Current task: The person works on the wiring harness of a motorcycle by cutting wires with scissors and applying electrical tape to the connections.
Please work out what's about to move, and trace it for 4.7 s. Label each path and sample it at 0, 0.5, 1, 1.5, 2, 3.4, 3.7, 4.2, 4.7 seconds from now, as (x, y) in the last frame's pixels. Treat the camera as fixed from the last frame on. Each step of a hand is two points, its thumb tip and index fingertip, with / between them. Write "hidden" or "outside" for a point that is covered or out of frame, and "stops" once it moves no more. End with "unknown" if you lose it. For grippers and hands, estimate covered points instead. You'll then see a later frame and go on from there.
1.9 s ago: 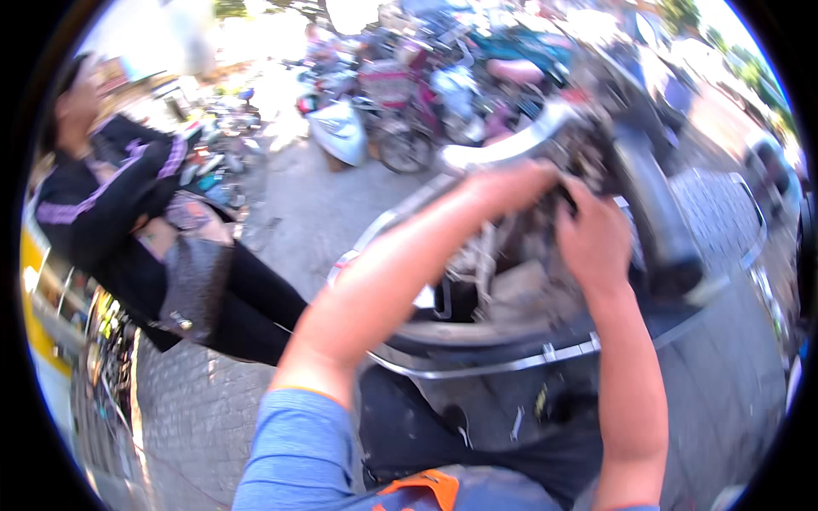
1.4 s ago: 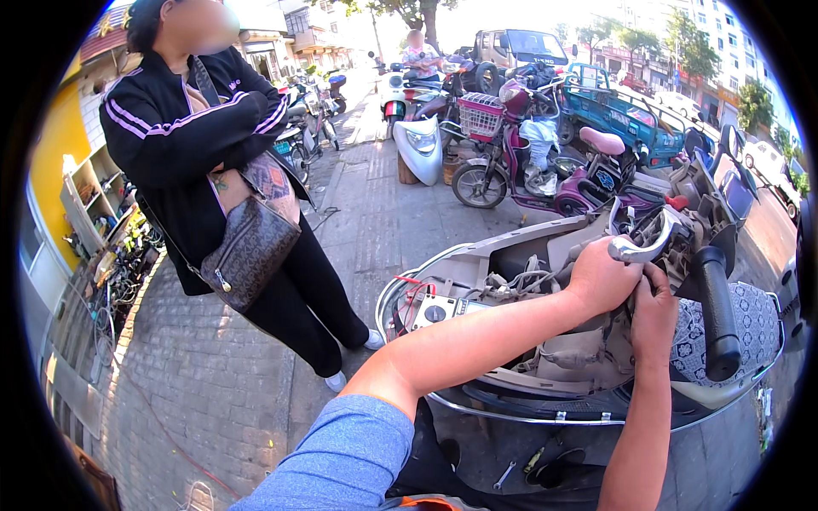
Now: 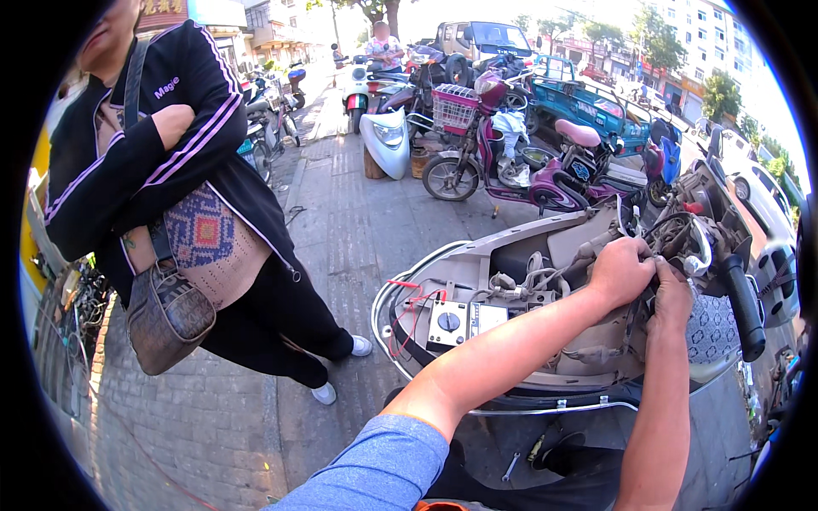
left hand: (649, 261)/(645, 259) (649, 261)/(651, 256) (642, 264)/(645, 258) (646, 267)/(645, 258) (649, 268)/(646, 254) (643, 269)/(649, 257) (644, 265)/(644, 258) (646, 260)/(630, 247) (650, 268)/(636, 251)
right hand: (657, 259)/(659, 256) (665, 259)/(660, 256) (657, 261)/(656, 256) (657, 271)/(654, 268) (654, 269)/(652, 265) (652, 269)/(649, 260) (658, 269)/(656, 267) (642, 272)/(640, 263) (644, 273)/(644, 263)

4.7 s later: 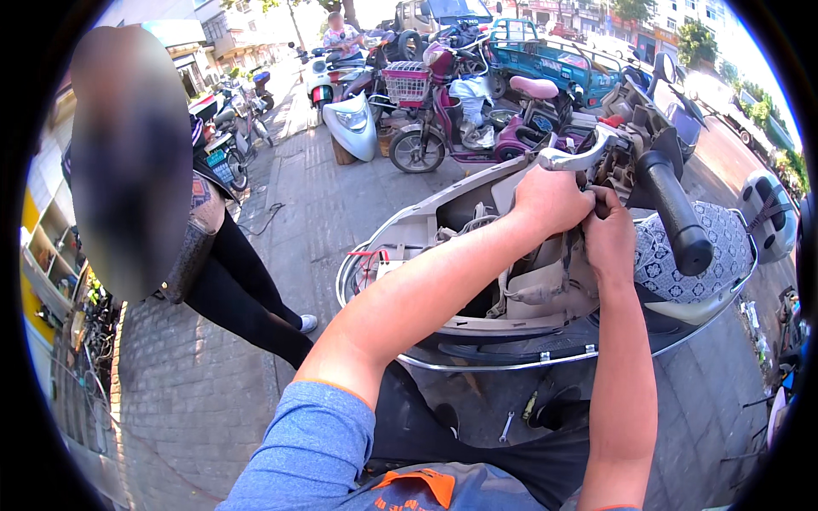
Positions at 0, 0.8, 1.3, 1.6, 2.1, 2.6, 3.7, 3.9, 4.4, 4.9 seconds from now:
left hand: (590, 195)/(574, 181) (573, 173)/(581, 167) (573, 175)/(578, 170) (573, 176)/(578, 171) (575, 179)/(582, 172) (563, 187)/(589, 177) (569, 185)/(571, 181) (581, 185)/(583, 183) (594, 178)/(593, 168) (582, 181)/(590, 168)
right hand: (584, 202)/(586, 193) (579, 193)/(581, 194) (578, 192)/(580, 196) (578, 193)/(577, 201) (581, 196)/(580, 205) (584, 197)/(583, 202) (574, 193)/(590, 179) (584, 199)/(601, 190) (587, 188)/(597, 168) (584, 181)/(598, 175)

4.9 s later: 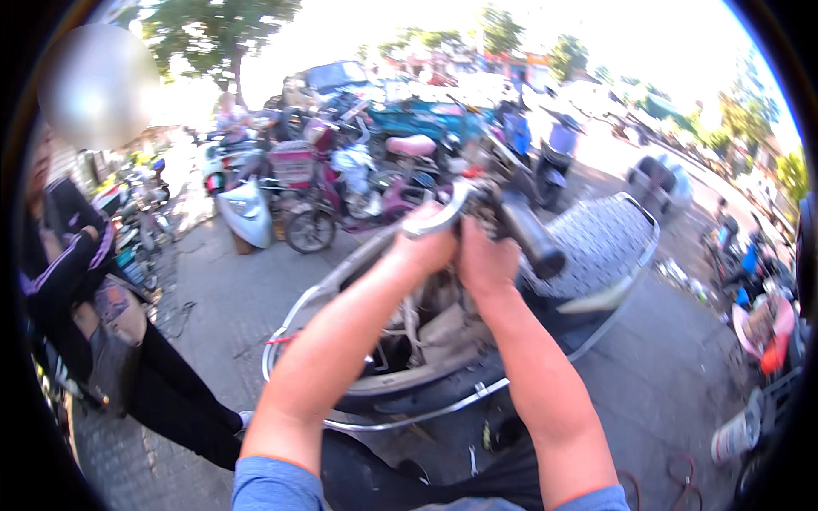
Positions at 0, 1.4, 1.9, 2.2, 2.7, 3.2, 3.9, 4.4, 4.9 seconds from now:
roll of black electrical tape: hidden hidden hidden hidden hidden hidden hidden (491, 338) (491, 357)
left hand: (456, 227)/(462, 213) (451, 229)/(442, 220) (451, 236)/(450, 234) (473, 241)/(460, 237) (459, 228)/(449, 227) (446, 235)/(438, 227) (359, 376)/(363, 384) (322, 444)/(345, 458) (325, 450)/(351, 459)
right hand: (459, 226)/(472, 217) (473, 264)/(466, 254) (470, 276)/(470, 273) (474, 279)/(477, 272) (472, 265)/(466, 246) (451, 267)/(456, 259) (520, 332)/(521, 318) (489, 370)/(488, 365) (489, 349)/(489, 345)

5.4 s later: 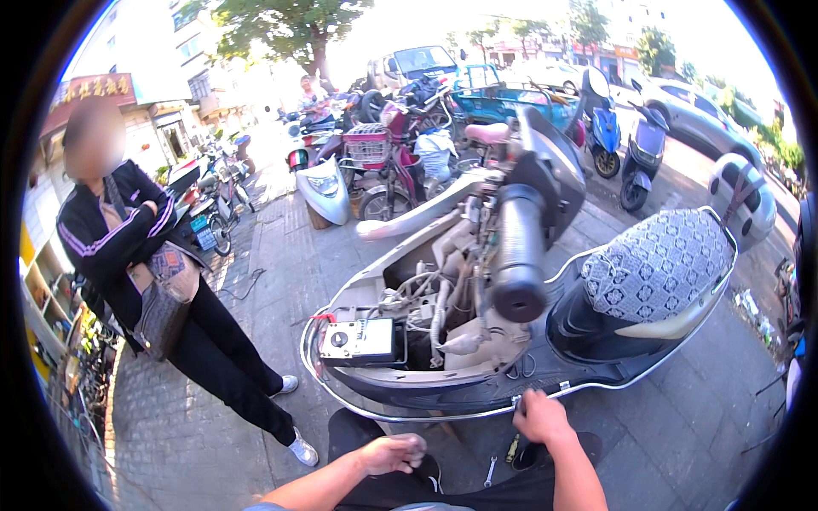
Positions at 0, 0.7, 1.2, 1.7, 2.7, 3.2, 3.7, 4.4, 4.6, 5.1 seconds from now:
roll of black electrical tape: (521, 404) (374, 405) (412, 405) (425, 428) (430, 437) (435, 444) (434, 451) stops
left hand: (412, 440)/(425, 448) (370, 408)/(392, 394) (412, 428)/(413, 402) (429, 438)/(428, 421) (441, 451)/(440, 439) (446, 460)/(442, 448) (428, 460)/(433, 459) (437, 467)/(433, 458) (441, 466)/(435, 458) (445, 458)/(444, 458)
right hand: (517, 414)/(526, 404) (411, 438)/(412, 405) (425, 413)/(424, 401) (438, 437)/(440, 407) (447, 446)/(448, 430) (452, 451)/(454, 444) (444, 451)/(448, 450) (446, 456)/(443, 447) (450, 453)/(449, 450) (479, 438)/(481, 441)

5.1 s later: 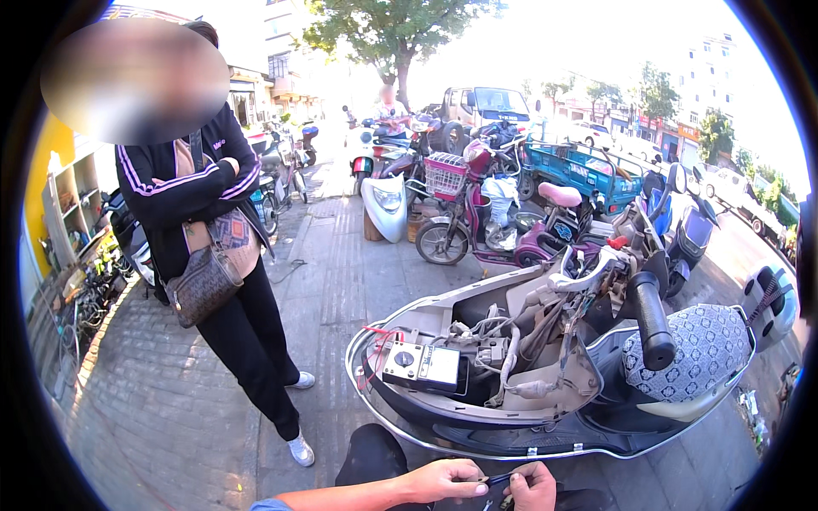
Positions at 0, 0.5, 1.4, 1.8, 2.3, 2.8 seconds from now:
roll of black electrical tape: (476, 484) (466, 492) (444, 478) (453, 474) (473, 480) (459, 480)
left hand: (479, 489)/(475, 489) (463, 503)/(457, 504) (463, 473)/(459, 484) (481, 460)/(466, 478) (487, 490)/(459, 486) (465, 492)/(455, 485)
right hand: (512, 475)/(513, 478) (523, 477)/(526, 478) (524, 490)/(521, 491) (518, 496)/(512, 493) (475, 492)/(480, 470) (459, 491)/(459, 480)

